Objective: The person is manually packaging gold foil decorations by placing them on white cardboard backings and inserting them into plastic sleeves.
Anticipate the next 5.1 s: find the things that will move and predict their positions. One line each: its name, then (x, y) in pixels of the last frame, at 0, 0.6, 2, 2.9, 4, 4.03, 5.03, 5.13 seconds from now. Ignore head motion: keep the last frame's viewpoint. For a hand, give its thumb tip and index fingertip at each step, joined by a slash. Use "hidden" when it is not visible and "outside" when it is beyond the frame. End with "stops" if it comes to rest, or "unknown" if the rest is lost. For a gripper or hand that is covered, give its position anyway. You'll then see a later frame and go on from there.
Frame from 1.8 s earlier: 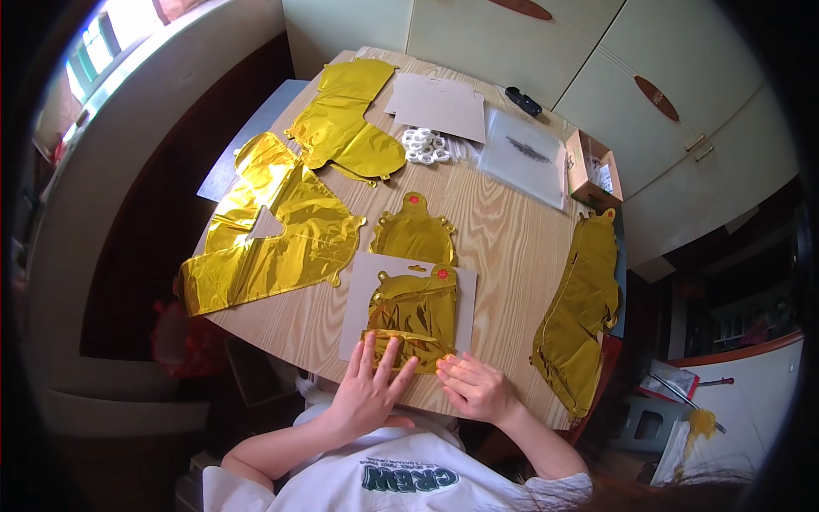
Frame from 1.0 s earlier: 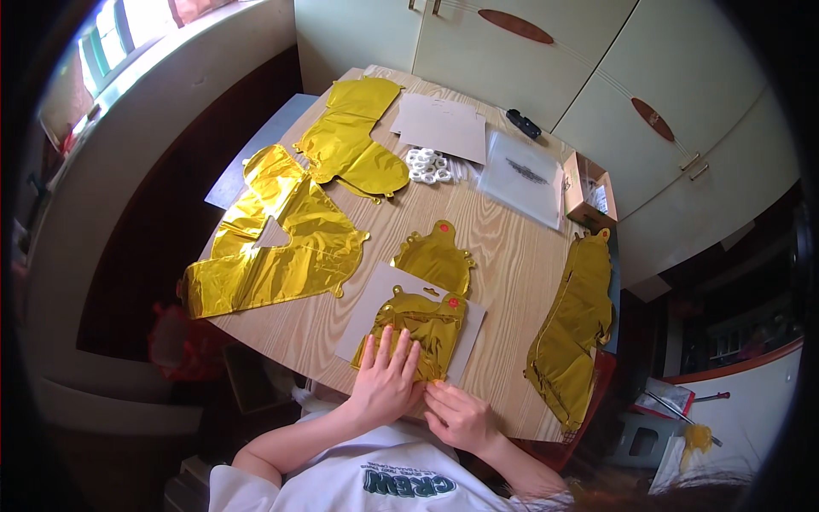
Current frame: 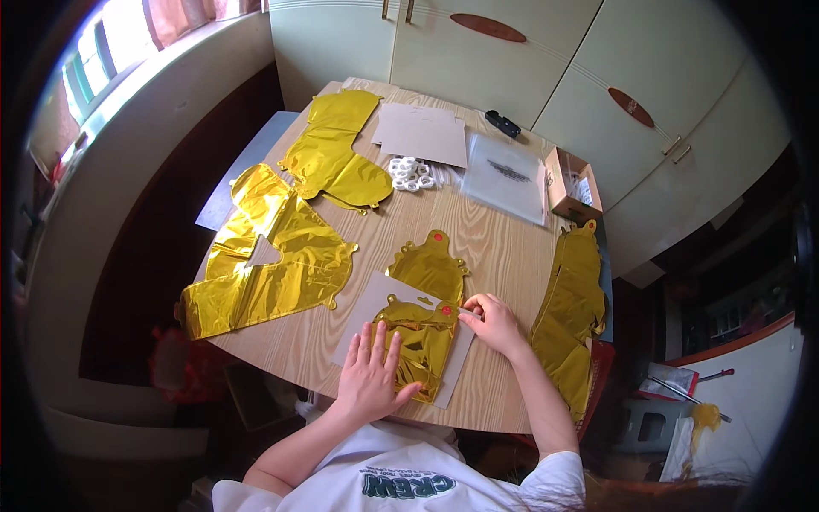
cardboard backing card with FALL print on one side: (406, 335) (519, 303) stops
right hand: (461, 316)/(469, 307) (482, 303)/(486, 301) (442, 333)/(459, 316) (431, 363)/(433, 349) (430, 370)/(420, 339) (431, 365)/(421, 335) (437, 332)/(425, 311) (437, 333)/(425, 311)

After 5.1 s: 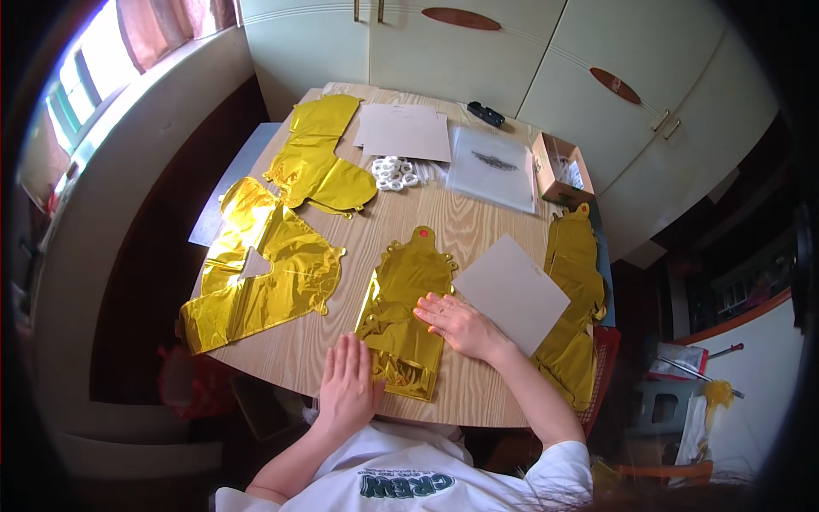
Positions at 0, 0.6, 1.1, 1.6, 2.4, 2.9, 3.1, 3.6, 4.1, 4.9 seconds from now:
folded gold foil balloon with red valve dots: (407, 316) (394, 316) (383, 319) (398, 316) (418, 312) (431, 309) (430, 309) hidden hidden (414, 278)
left hand: (385, 382)/(362, 344) (415, 408)/(395, 359) stops
right hand: (432, 330)/(418, 310) (385, 344)/(368, 325) (374, 311)/(366, 288) (434, 274)/(430, 263) (446, 388)/(438, 369) (445, 382)/(438, 362) (447, 375)/(440, 357) (445, 357)/(440, 341) (447, 327)/(444, 311) (508, 292)/(536, 245)

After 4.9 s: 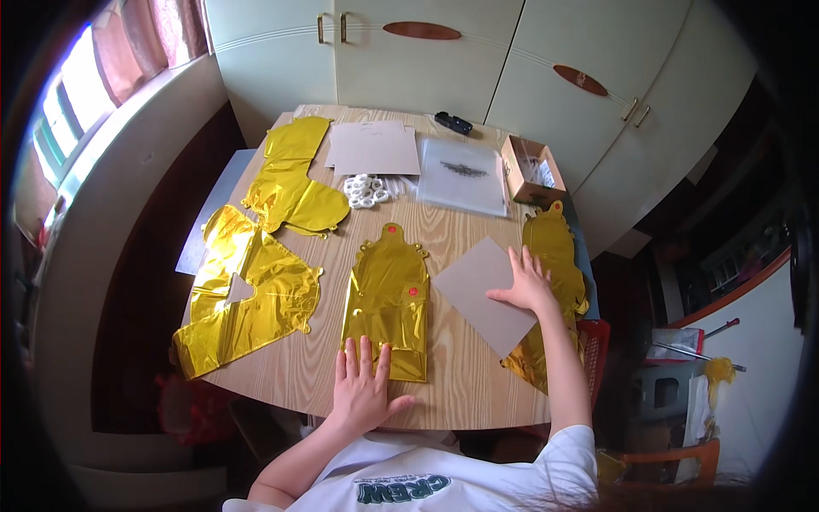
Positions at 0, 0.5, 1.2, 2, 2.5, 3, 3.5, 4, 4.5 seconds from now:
folded gold foil balloon with red valve dots: (388, 305) (388, 305) (388, 305) (388, 305) (388, 305) (388, 305) (378, 261) stops
cardboard backing card with FALL print on one side: (490, 296) (491, 286) (382, 381) (389, 374) (384, 355) (384, 343) stops
left hand: (412, 398)/(383, 347) (396, 383)/(369, 333) (408, 415)/(409, 373) (412, 409)/(412, 367) (411, 392)/(415, 346) (415, 382)/(415, 335) (418, 376)/(415, 331) unknown
right hand: (487, 296)/(511, 247) (506, 266)/(517, 250) (383, 342)/(374, 326) (415, 294)/(408, 277) (415, 294)/(409, 278) (418, 291)/(410, 273) (416, 270)/(418, 246) (410, 264)/(423, 241) (411, 272)/(416, 256)

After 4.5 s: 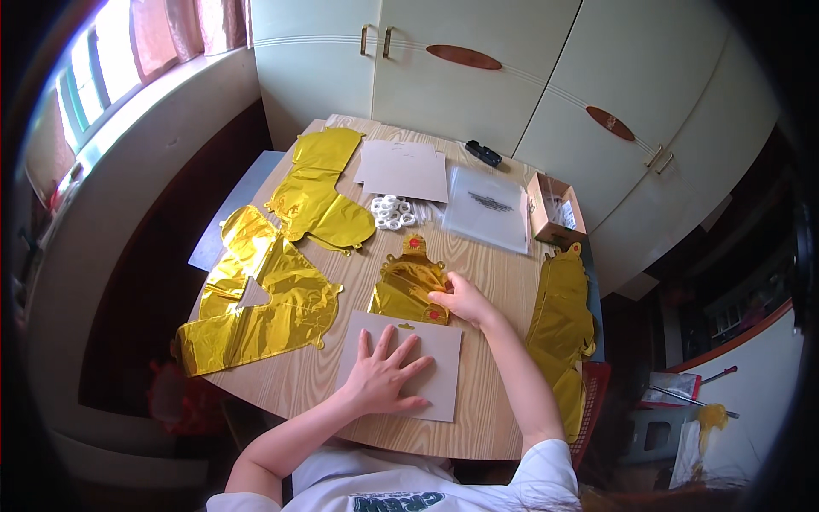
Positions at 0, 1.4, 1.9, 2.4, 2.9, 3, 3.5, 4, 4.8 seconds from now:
folded gold foil balloon with red valve dots: (409, 289) (406, 325) (401, 354) (404, 355) (407, 361) (407, 360) (406, 352) (402, 347) (397, 349)
right hand: (428, 299)/(434, 283) (432, 332)/(428, 322) (432, 347)/(423, 341) (430, 349)/(423, 343) (434, 353)/(429, 346) (433, 353)/(427, 344) (440, 353)/(425, 340) (413, 354)/(425, 331) (408, 358)/(429, 328)

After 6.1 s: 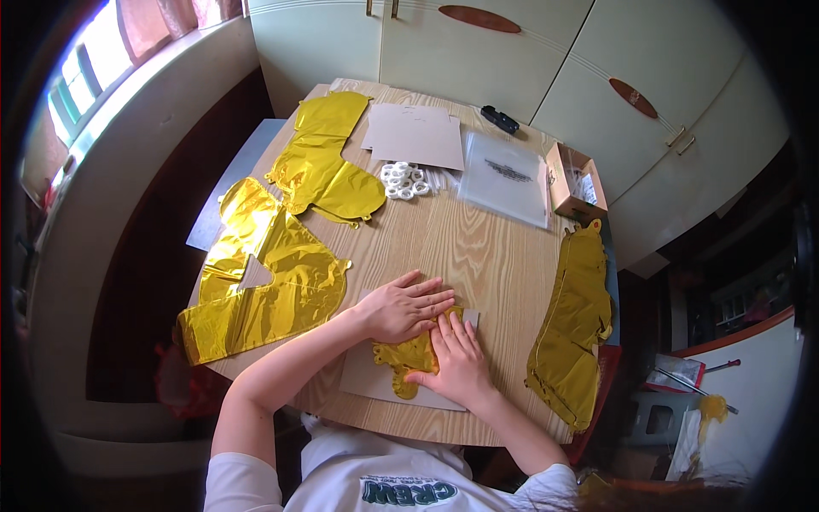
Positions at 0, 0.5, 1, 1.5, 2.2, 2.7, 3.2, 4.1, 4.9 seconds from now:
folded gold foil balloon with red valve dots: (413, 346) (414, 338) (414, 338) stops
right hand: (408, 376)/(436, 321) (422, 345)/(429, 334) (428, 330)/(427, 329) (425, 352)/(427, 350) (399, 404)/(411, 359) (399, 401)/(414, 362) (400, 401)/(420, 366) (399, 400)/(417, 359) (401, 400)/(415, 366)

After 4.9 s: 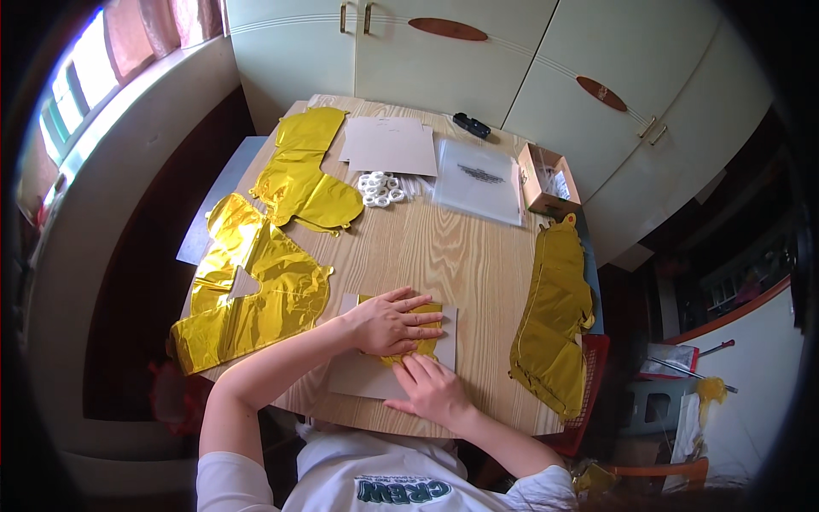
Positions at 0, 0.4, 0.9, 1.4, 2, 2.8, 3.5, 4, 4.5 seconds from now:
folded gold foil balloon with red valve dots: (399, 332) (398, 331) (393, 343) stops
cardboard backing card with FALL print on one side: (394, 352) (398, 356) (463, 348) (514, 338) (492, 344) stops
left hand: (415, 346)/(442, 328) (415, 350)/(440, 326) (408, 363)/(436, 333) (406, 372)/(423, 340) (404, 371)/(422, 339) (404, 381)/(421, 343) (397, 375)/(388, 313) (375, 346)/(350, 284) (404, 371)/(380, 312)
right hand: (389, 398)/(400, 364) (402, 407)/(396, 393) (552, 404)/(555, 401) (565, 329)/(568, 318) (419, 412)/(417, 386) (398, 345)/(418, 301) unknown

